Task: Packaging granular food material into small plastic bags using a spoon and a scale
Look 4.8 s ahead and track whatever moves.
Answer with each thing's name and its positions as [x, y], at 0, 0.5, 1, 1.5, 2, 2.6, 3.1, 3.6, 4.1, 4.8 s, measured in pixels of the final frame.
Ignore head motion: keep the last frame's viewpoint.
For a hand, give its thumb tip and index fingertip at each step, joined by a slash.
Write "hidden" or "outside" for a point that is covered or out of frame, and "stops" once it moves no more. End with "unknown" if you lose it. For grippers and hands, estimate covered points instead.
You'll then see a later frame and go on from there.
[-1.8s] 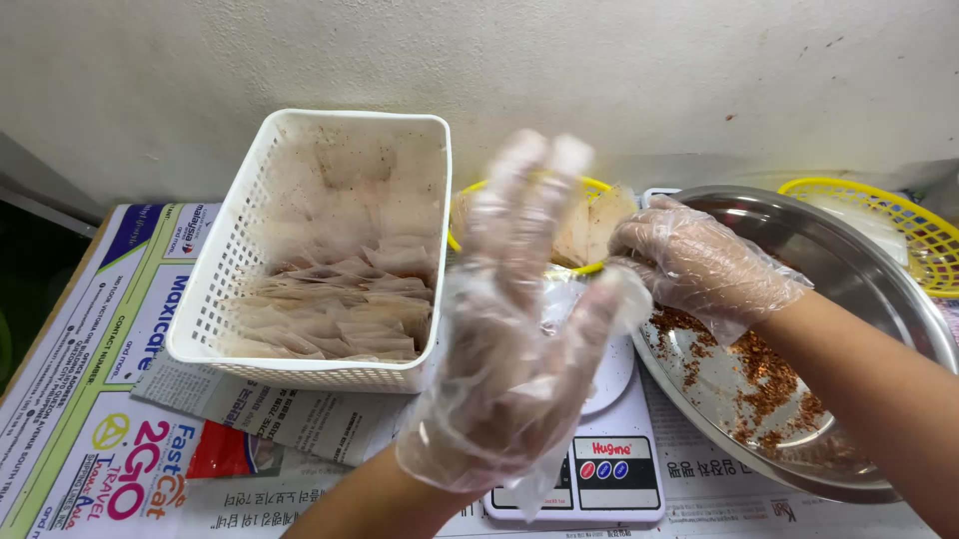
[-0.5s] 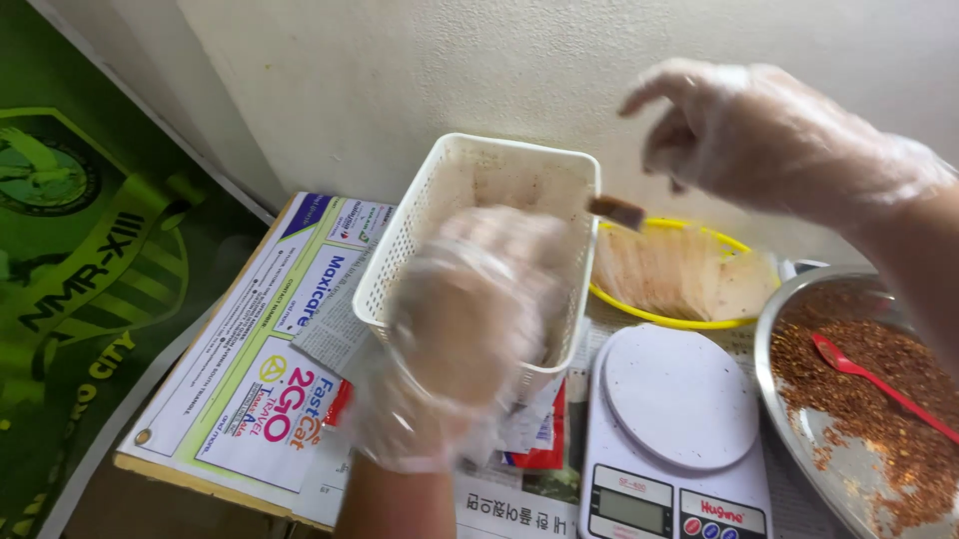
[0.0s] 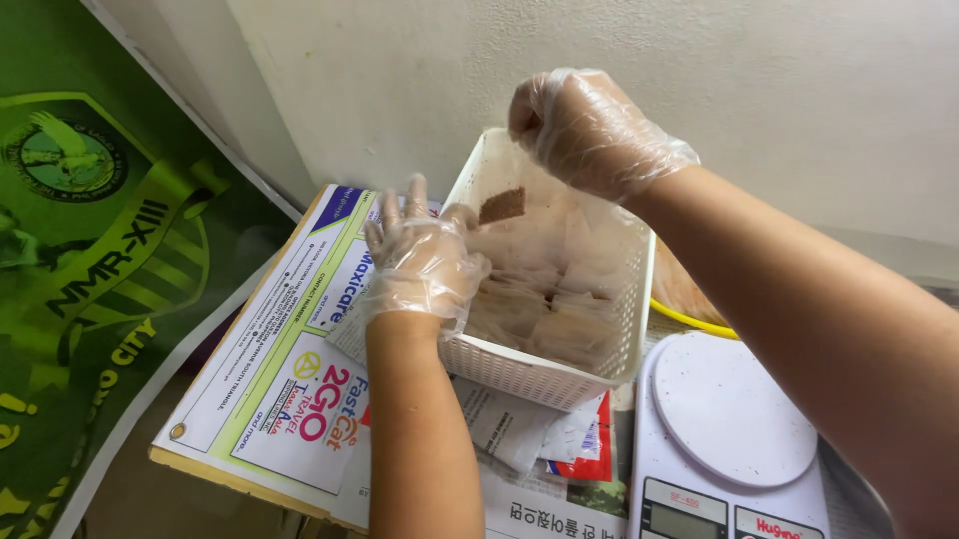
small clear plastic bag: [502, 190] [463, 151] [499, 203] hidden hidden hidden hidden hidden hidden hidden
red plastic spoon: [945, 402] [945, 402] [945, 402] [945, 402] [945, 402] [945, 402] [939, 397] [936, 394] [938, 394] outside
left hand: [477, 265]/[471, 227] [480, 274]/[475, 256] [461, 251]/[458, 202] [460, 256]/[448, 202] [467, 257]/[458, 171] [494, 262]/[475, 167] [796, 311]/[803, 295] [798, 283]/[797, 267] [764, 277]/[755, 262] [747, 233]/[729, 239]
right hand: [546, 126]/[520, 147] [526, 108]/[505, 113] [531, 163]/[529, 173] [488, 183]/[486, 186] [486, 210]/[490, 211] [875, 208]/[872, 194] [947, 417]/[946, 408] [955, 425]/[952, 411] outside/[953, 413] outside

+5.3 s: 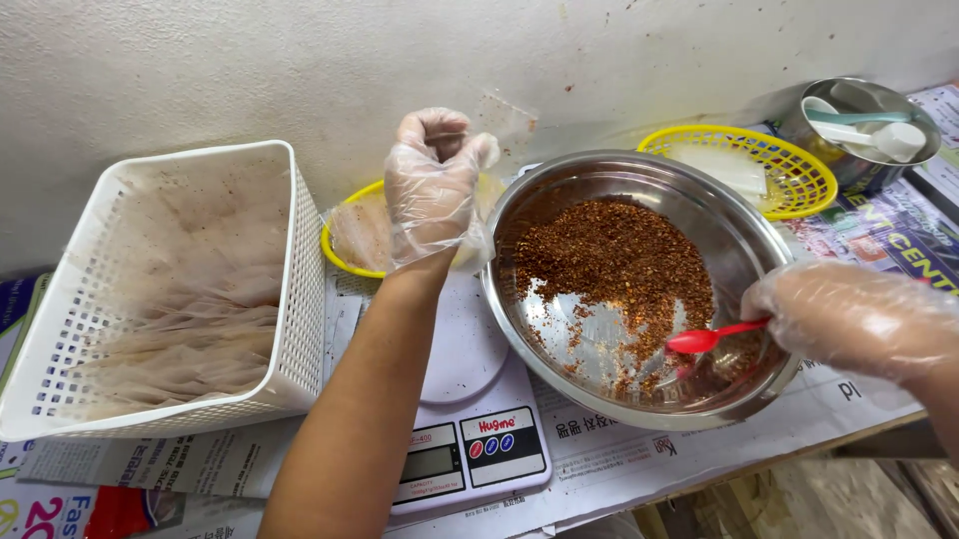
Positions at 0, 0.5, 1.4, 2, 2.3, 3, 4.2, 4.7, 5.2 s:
small clear plastic bag: [499, 132] [541, 211] [592, 233] [574, 250] [535, 237] [542, 242] [555, 250] [554, 250] [552, 266]
red plastic spoon: [737, 329] [641, 284] [679, 290] [679, 290] [670, 286] [683, 272] [652, 207] [653, 210] [641, 177]
left hand: [489, 145]/[461, 127] [544, 206]/[519, 184] [592, 257]/[554, 226] [558, 257]/[558, 255] [517, 238]/[523, 242] [518, 242]/[527, 245] [529, 250]/[537, 256] [533, 250]/[540, 253] [547, 255]/[567, 220]
right hand: [791, 329]/[757, 349] [632, 271]/[642, 248] [625, 198]/[631, 211] [607, 204]/[609, 221] [677, 298]/[677, 274] [704, 264]/[704, 291] [671, 217]/[650, 212] [668, 223]/[644, 217] [633, 193]/[601, 194]

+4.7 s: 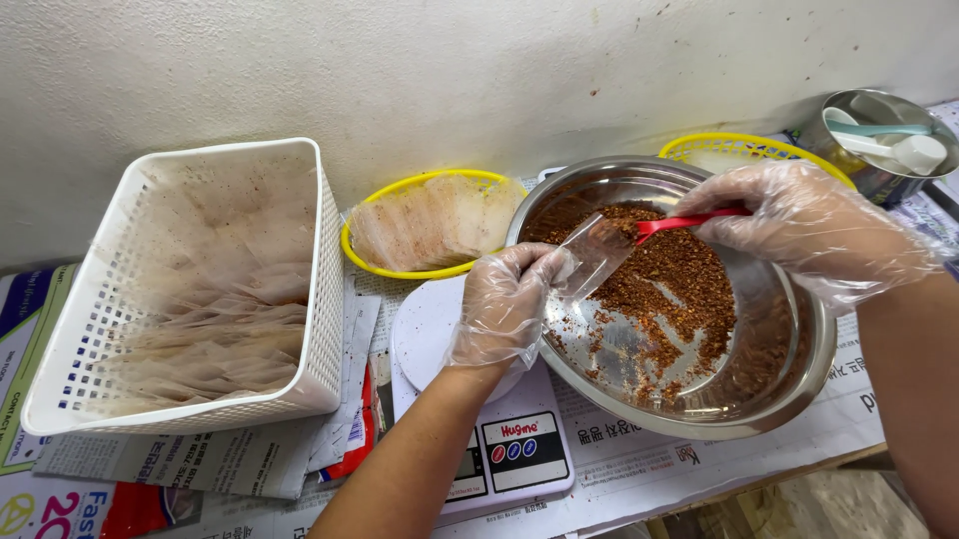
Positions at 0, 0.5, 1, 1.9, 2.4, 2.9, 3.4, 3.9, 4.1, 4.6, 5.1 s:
small clear plastic bag: [589, 258] [593, 275] [593, 301] [572, 251] [527, 211] [455, 332] [454, 328] [454, 328] [454, 328] [458, 328] [377, 337]
red plastic spoon: [692, 220] [696, 187] [680, 207] [659, 275] stops
left hand: [561, 257]/[567, 260] [581, 262]/[599, 227] [594, 309]/[606, 240] [588, 280]/[577, 236] [482, 264]/[500, 271] [423, 268]/[400, 225] [433, 321]/[394, 265] [455, 328]/[403, 260] [456, 330]/[402, 256] [485, 364]/[439, 256] [468, 326]/[368, 248]
right hand: [700, 233]/[674, 226] [670, 203]/[638, 203] [684, 221]/[666, 212] [602, 224]/[593, 220] [570, 171]/[555, 163] [481, 286]/[453, 252] [492, 261]/[506, 257] [488, 270]/[504, 262] [488, 271]/[505, 262] [499, 287]/[497, 255] [469, 298]/[453, 272]

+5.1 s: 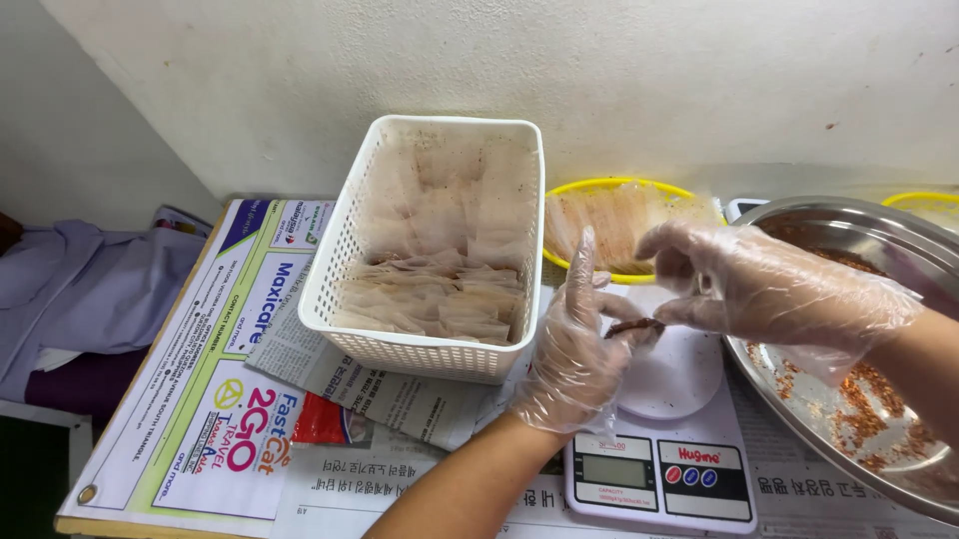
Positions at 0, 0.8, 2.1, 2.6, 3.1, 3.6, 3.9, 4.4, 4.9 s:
small clear plastic bag: [638, 314] [377, 178] hidden hidden hidden hidden hidden hidden hidden
left hand: [660, 330]/[585, 233] [626, 314]/[584, 243] [619, 306]/[619, 282] [596, 217]/[605, 202] [627, 210]/[610, 162] [655, 212]/[614, 196] [645, 190]/[608, 190] [652, 163]/[626, 189] [636, 154]/[617, 180]
right hand: [667, 304]/[653, 275] [421, 135]/[401, 166] [867, 400]/[857, 337] [874, 407]/[869, 327] [875, 410]/[877, 328] [880, 408]/[880, 331] [880, 408]/[877, 339] stops

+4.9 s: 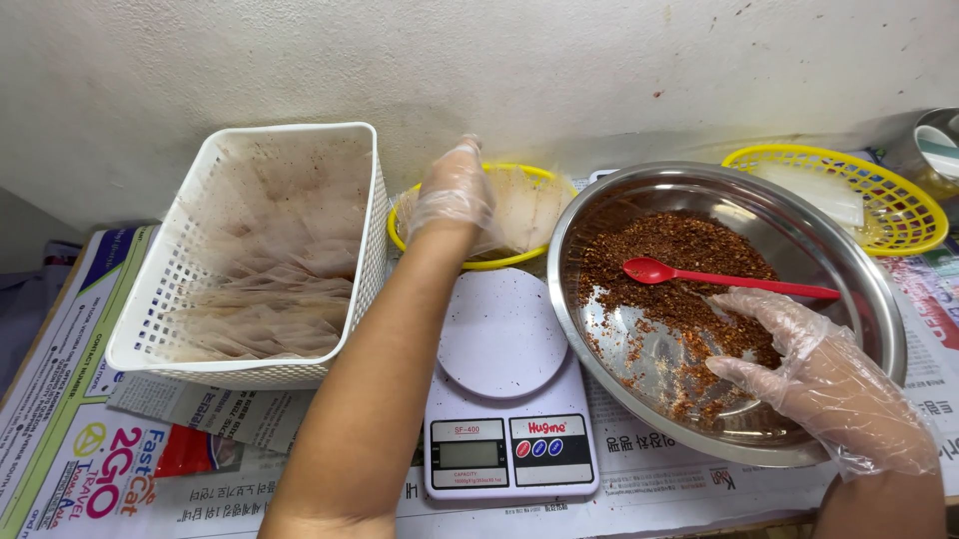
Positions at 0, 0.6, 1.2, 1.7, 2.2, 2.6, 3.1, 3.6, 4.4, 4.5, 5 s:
small clear plastic bag: hidden hidden [669, 260] [630, 262] [633, 270] [629, 264] [626, 259] [623, 254] [624, 255] [626, 258] [659, 212]
red plastic spoon: [728, 281] [728, 281] [728, 281] [715, 278] [792, 250] [778, 281] [808, 228] [701, 283] [725, 250] [710, 253] [780, 195]
left hand: [475, 144]/[476, 169] [655, 238]/[668, 242] [645, 258]/[632, 259] [592, 245]/[574, 274] [600, 254]/[570, 292] [592, 256]/[578, 290] [593, 253]/[588, 287] [589, 250]/[590, 277] [589, 247]/[592, 275] [591, 244]/[593, 274] [615, 210]/[607, 237]
right hand: [715, 368]/[714, 305] [667, 280]/[678, 254] [689, 238]/[662, 248] [711, 268]/[707, 251] [818, 275]/[782, 268] [842, 345]/[823, 335] [773, 233]/[762, 269] [723, 286]/[693, 280] [737, 245]/[722, 257] [730, 261]/[707, 248] [812, 207]/[786, 196]

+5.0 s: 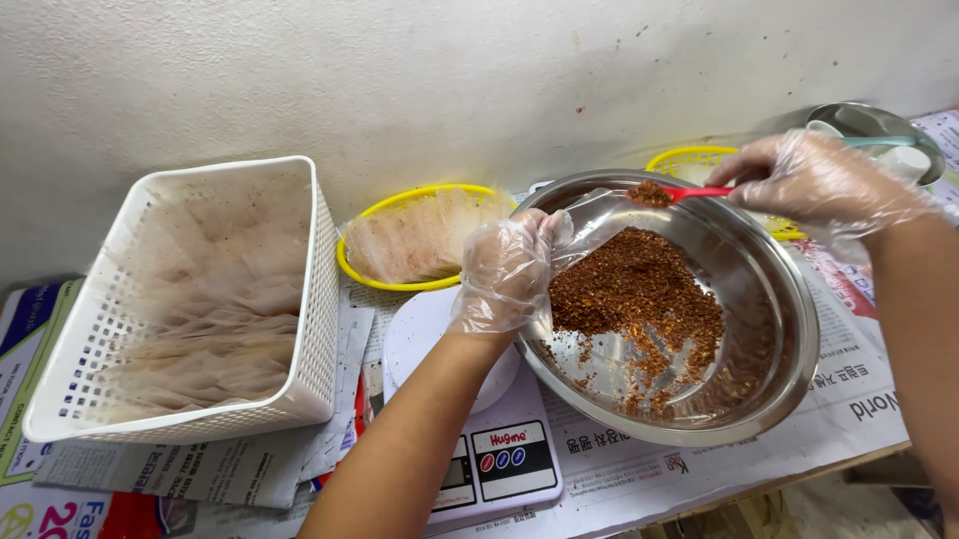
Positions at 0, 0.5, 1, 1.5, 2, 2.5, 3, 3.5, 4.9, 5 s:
small clear plastic bag: [590, 219] [601, 240] [581, 292] [538, 265] [535, 275] [485, 253] [443, 350] [444, 346] [420, 326] [366, 261]
red plastic spoon: [706, 192] [674, 205] [678, 204] [635, 236] [625, 283] stops
left hand: [555, 219]/[551, 246] [576, 226]/[579, 247] [582, 286]/[600, 239] [527, 319]/[537, 252] [550, 312]/[542, 232] [453, 306]/[426, 236] [400, 342]/[393, 288] [421, 368]/[410, 328] [427, 365]/[380, 304] [422, 365]/[376, 304]
right hand: [731, 201]/[708, 193] [703, 210]/[675, 205] [684, 210]/[658, 209] [653, 241]/[632, 238] [564, 249]/[561, 254] [506, 233]/[500, 225] [464, 313]/[457, 278] [485, 290]/[476, 263] [430, 285]/[420, 289] [378, 220]/[372, 228]

